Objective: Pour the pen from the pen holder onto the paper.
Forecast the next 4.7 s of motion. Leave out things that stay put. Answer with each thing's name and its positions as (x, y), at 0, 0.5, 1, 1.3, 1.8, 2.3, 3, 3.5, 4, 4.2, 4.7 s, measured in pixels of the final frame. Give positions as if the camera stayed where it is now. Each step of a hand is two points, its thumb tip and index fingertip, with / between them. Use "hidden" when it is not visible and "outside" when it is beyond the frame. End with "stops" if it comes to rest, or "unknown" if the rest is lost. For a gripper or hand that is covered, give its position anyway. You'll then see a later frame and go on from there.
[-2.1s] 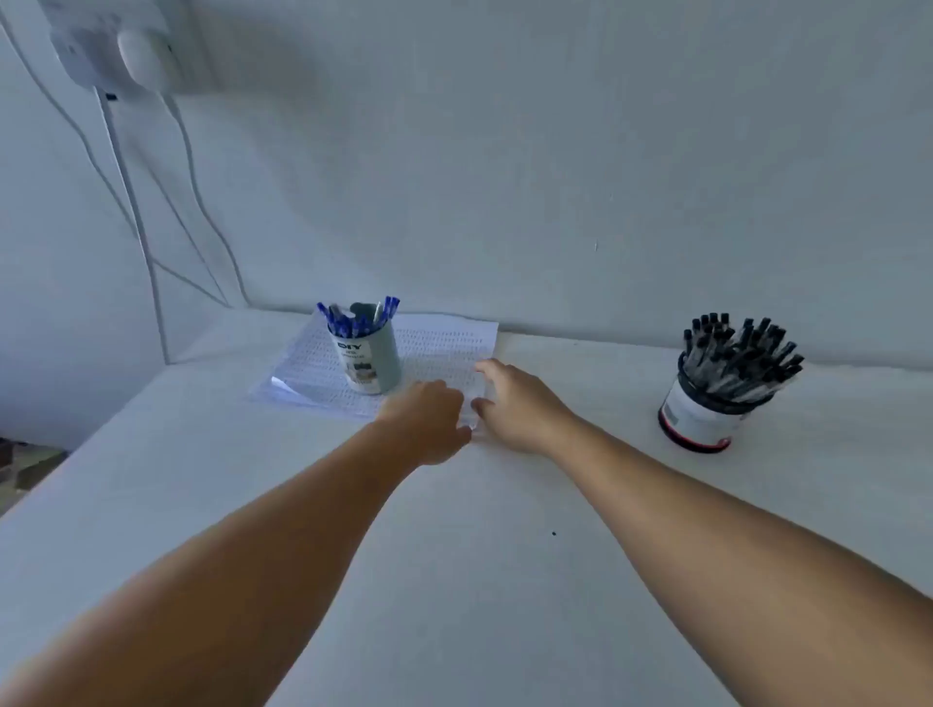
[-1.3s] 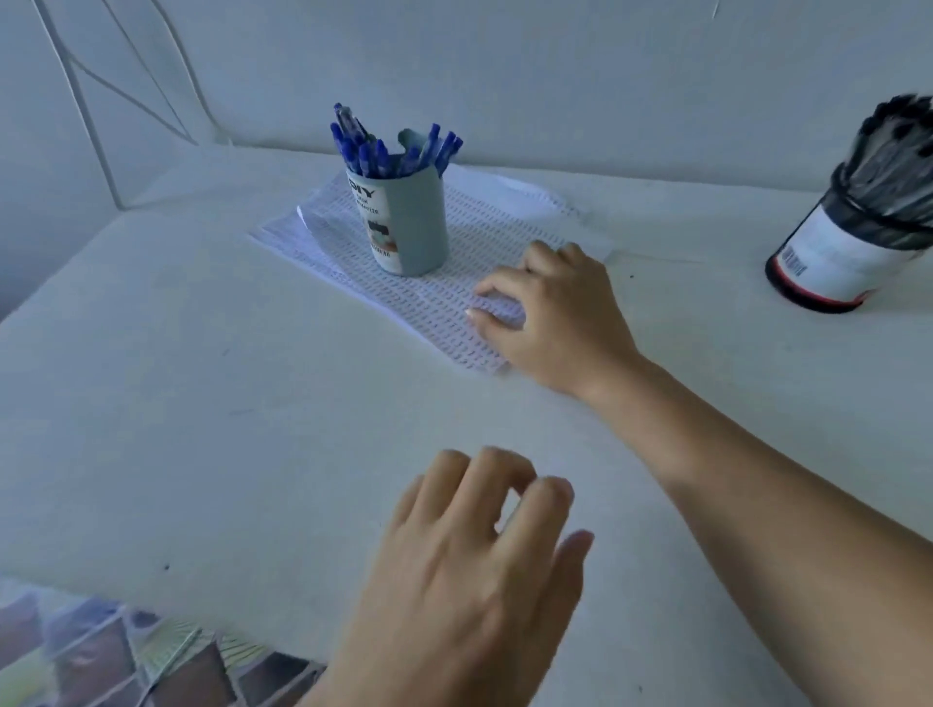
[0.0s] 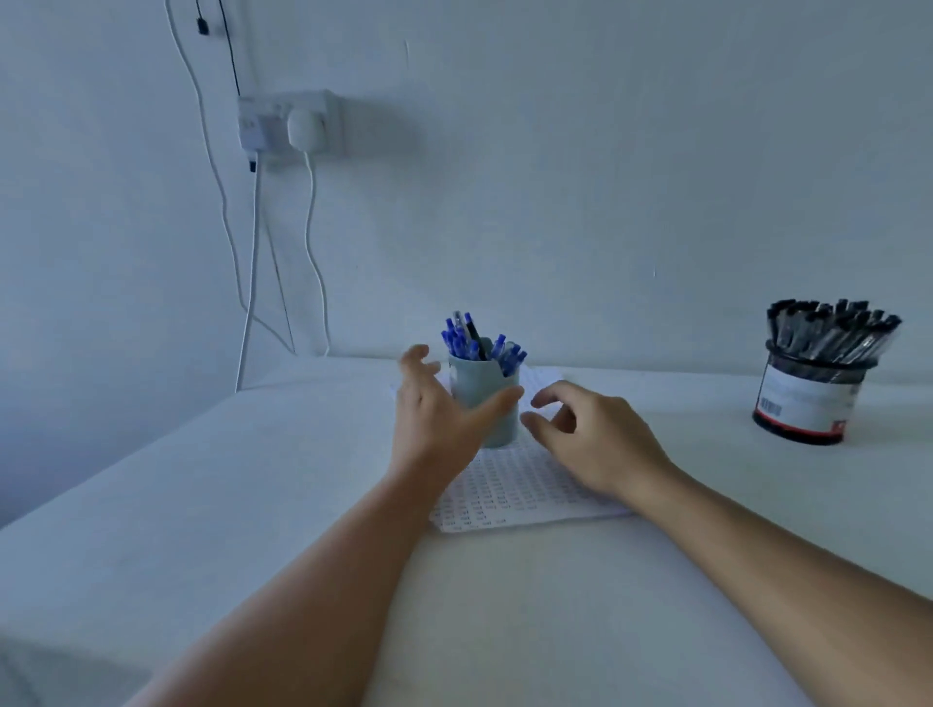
light teal pen holder: (487, 398) (500, 411) (502, 403) (499, 400) (489, 397) (467, 389) (468, 392) (479, 393) (471, 387) (460, 381) (462, 383)
long handwritten paper sheet: (513, 466) (513, 466) (513, 466) (513, 466) (513, 466) (536, 481) (562, 435) (637, 523) (678, 566) stops
stack of written papers: (407, 398) (398, 393) (398, 393) (398, 393) (398, 393) (398, 393) (398, 393) (398, 393) (398, 393) (494, 453) (554, 378)
bunch of blue pens: (481, 343) (488, 347) (502, 364) (505, 356) (488, 342) (460, 332) (461, 337) (472, 334) (468, 330) stops
left hand: (516, 387)/(436, 348) (521, 407)/(477, 364) (526, 419)/(485, 354) (528, 413)/(481, 354) (510, 396)/(464, 356) (489, 381)/(439, 349) (488, 384)/(440, 353) (495, 386)/(454, 349) (486, 385)/(448, 342) stops
right hand: (524, 412)/(533, 402) (524, 380)/(524, 345) (552, 373)/(531, 345) (524, 377)/(510, 365) (566, 326)/(556, 311) (541, 438)/(564, 394) (595, 369)/(598, 371) (614, 428)/(613, 434) (512, 415)/(524, 416) (461, 481)/(479, 418) (486, 443)/(511, 381)

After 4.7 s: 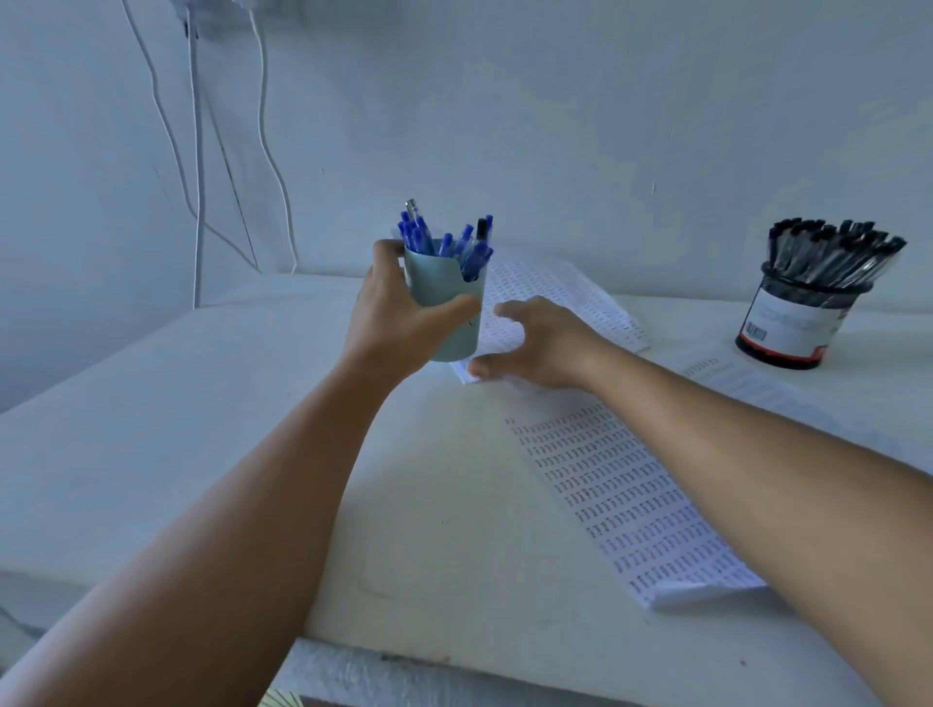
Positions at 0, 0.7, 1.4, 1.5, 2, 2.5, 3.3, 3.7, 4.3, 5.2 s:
light teal pen holder: (445, 302) (456, 315) (470, 325) (471, 324) (466, 324) (431, 319) (429, 312) stops
long handwritten paper sheet: (656, 481) (676, 494) (631, 523) stops
stack of written papers: (542, 299) (537, 376) stops
bunch of blue pens: (445, 243) (452, 251) (474, 268) (476, 268) (465, 267) (419, 262) (419, 262) (419, 262) (419, 262) (448, 270)
blue ballpoint pen: hidden hidden hidden (523, 245) (503, 239) (626, 256) (722, 360) (685, 313) (655, 323) (521, 379)
left hand: (470, 298)/(423, 254) (477, 310)/(434, 268) (487, 334)/(457, 265) (488, 332)/(458, 265) (485, 327)/(447, 266) (455, 312)/(400, 278) (625, 422)/(589, 373) (598, 419)/(556, 375) (585, 414)/(558, 362) (471, 324)/(427, 272)
right hand: (468, 366)/(495, 303) (522, 442)/(527, 418) (538, 272)/(533, 266) (533, 269)/(514, 250) (516, 260)/(501, 244) (669, 240)/(659, 220) (684, 291)/(674, 292) (635, 289)/(608, 303) (590, 316)/(583, 315) (519, 330)/(504, 294)

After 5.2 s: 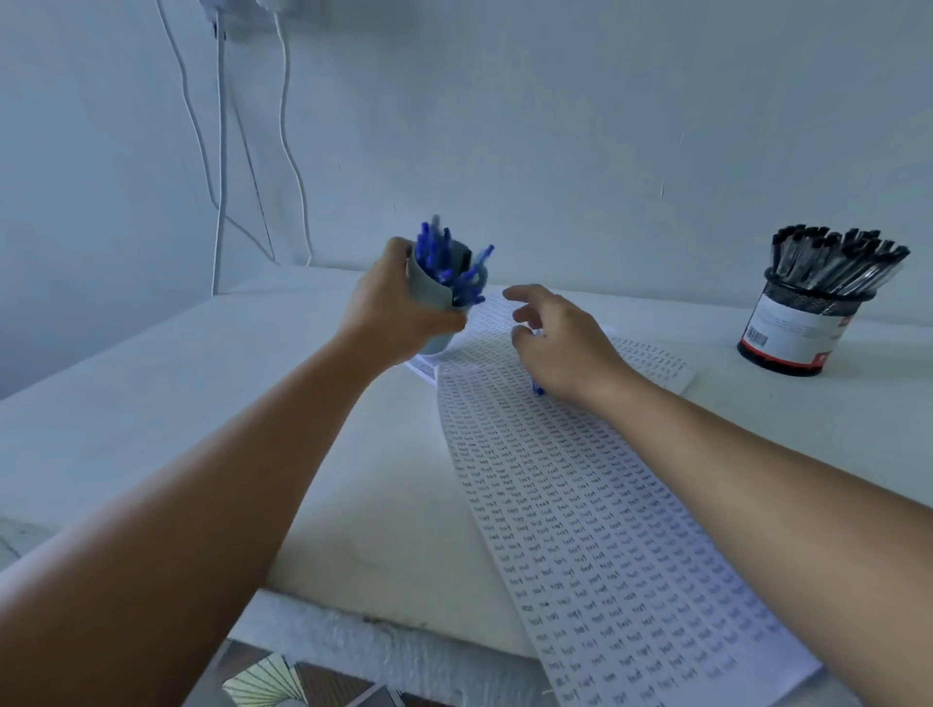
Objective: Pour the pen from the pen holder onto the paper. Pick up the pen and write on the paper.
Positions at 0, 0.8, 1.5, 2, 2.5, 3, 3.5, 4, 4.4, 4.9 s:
light teal pen holder: (433, 299) (396, 295) (307, 267) (246, 302) (241, 314) stops
bunch of blue pens: (449, 264) (416, 356) (390, 358) (371, 361) (342, 352) stops
blue ballpoint pen: (536, 383) (536, 383) (536, 383) (536, 383) (521, 387) (506, 391) (492, 394) (503, 385) (583, 276) (629, 309)
left hand: (471, 317)/(431, 267) (357, 323)/(412, 279) (272, 316)/(324, 260) (280, 298)/(208, 276) (372, 269)/(270, 211) (485, 364)/(483, 365) (453, 391)/(455, 381) (465, 451)/(464, 389) (530, 382)/(512, 355) (545, 409)/(530, 370)
right hand: (519, 325)/(506, 290) (421, 334)/(437, 286) (388, 367)/(419, 333) (384, 350)/(417, 322) (479, 321)/(463, 308) (550, 363)/(499, 347) (515, 359)/(497, 359) (513, 357)/(510, 355) (580, 271)/(568, 273) (617, 275)/(561, 308)

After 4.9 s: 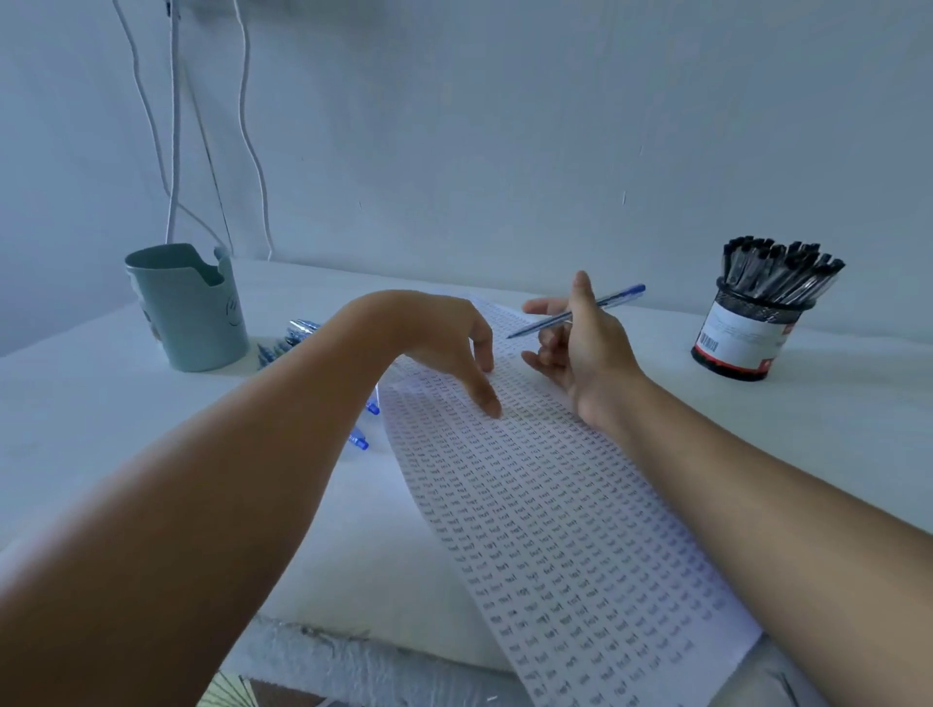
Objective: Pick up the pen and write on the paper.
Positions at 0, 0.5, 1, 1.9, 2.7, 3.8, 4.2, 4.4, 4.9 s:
blue ballpoint pen: (577, 312) (584, 312) (564, 314) hidden (569, 320) (552, 322) stops
left hand: (503, 411)/(490, 371) (497, 403)/(499, 349) (503, 396)/(493, 359) (504, 392)/(495, 361) (514, 396)/(482, 352) (497, 399)/(492, 361) stops
right hand: (577, 279)/(522, 311) (538, 316)/(536, 328) (520, 322)/(528, 345) (535, 260)/(563, 319) (523, 315)/(519, 324) (508, 327)/(515, 344) stops

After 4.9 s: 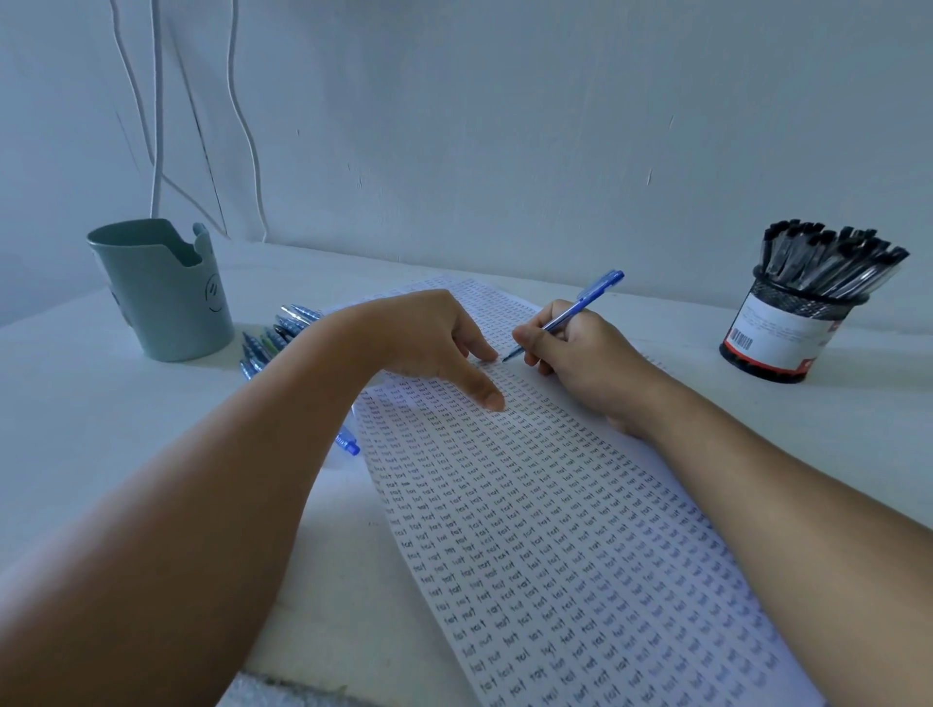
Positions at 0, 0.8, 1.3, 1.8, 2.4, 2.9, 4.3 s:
blue ballpoint pen: (564, 316) (572, 311) (601, 305) (581, 311) (572, 314) stops
left hand: (504, 402)/(498, 356) (504, 401)/(495, 350) (504, 404)/(486, 370) (500, 375)/(487, 352) (498, 360)/(486, 359) stops
right hand: (516, 323)/(521, 339) (522, 316)/(527, 336) (547, 297)/(543, 313) (531, 312)/(530, 332) (523, 323)/(524, 337) stops

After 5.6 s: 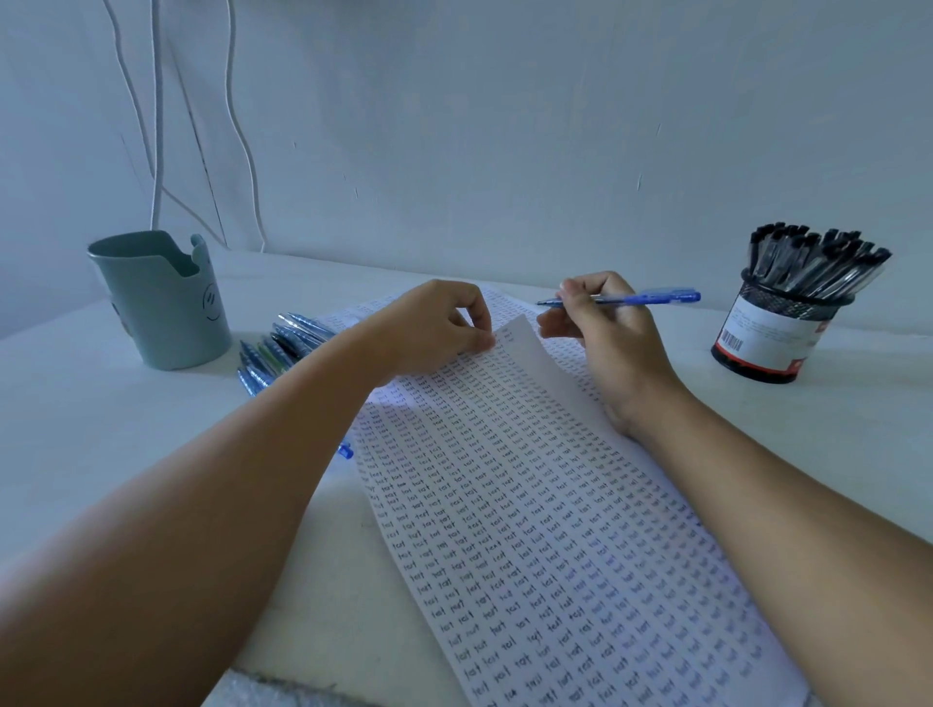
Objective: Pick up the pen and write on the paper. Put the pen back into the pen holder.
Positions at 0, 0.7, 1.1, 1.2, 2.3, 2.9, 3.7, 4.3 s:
blue ballpoint pen: (618, 299) (600, 305) (584, 316) (602, 318) (514, 290) (455, 278) (246, 292) (99, 263)
left hand: (497, 338)/(485, 338) (494, 356)/(483, 350) (487, 361)/(491, 350) (488, 362)/(490, 350) (492, 336)/(494, 332) (443, 235)/(451, 257) (233, 235)/(231, 269) (138, 210)/(127, 246)
right hand: (569, 283)/(560, 298) (543, 297)/(541, 311) (531, 320)/(525, 333) (563, 313)/(535, 324) (512, 299)/(526, 323) (456, 351)/(506, 249) (132, 502)/(125, 463) (224, 441)/(190, 426)

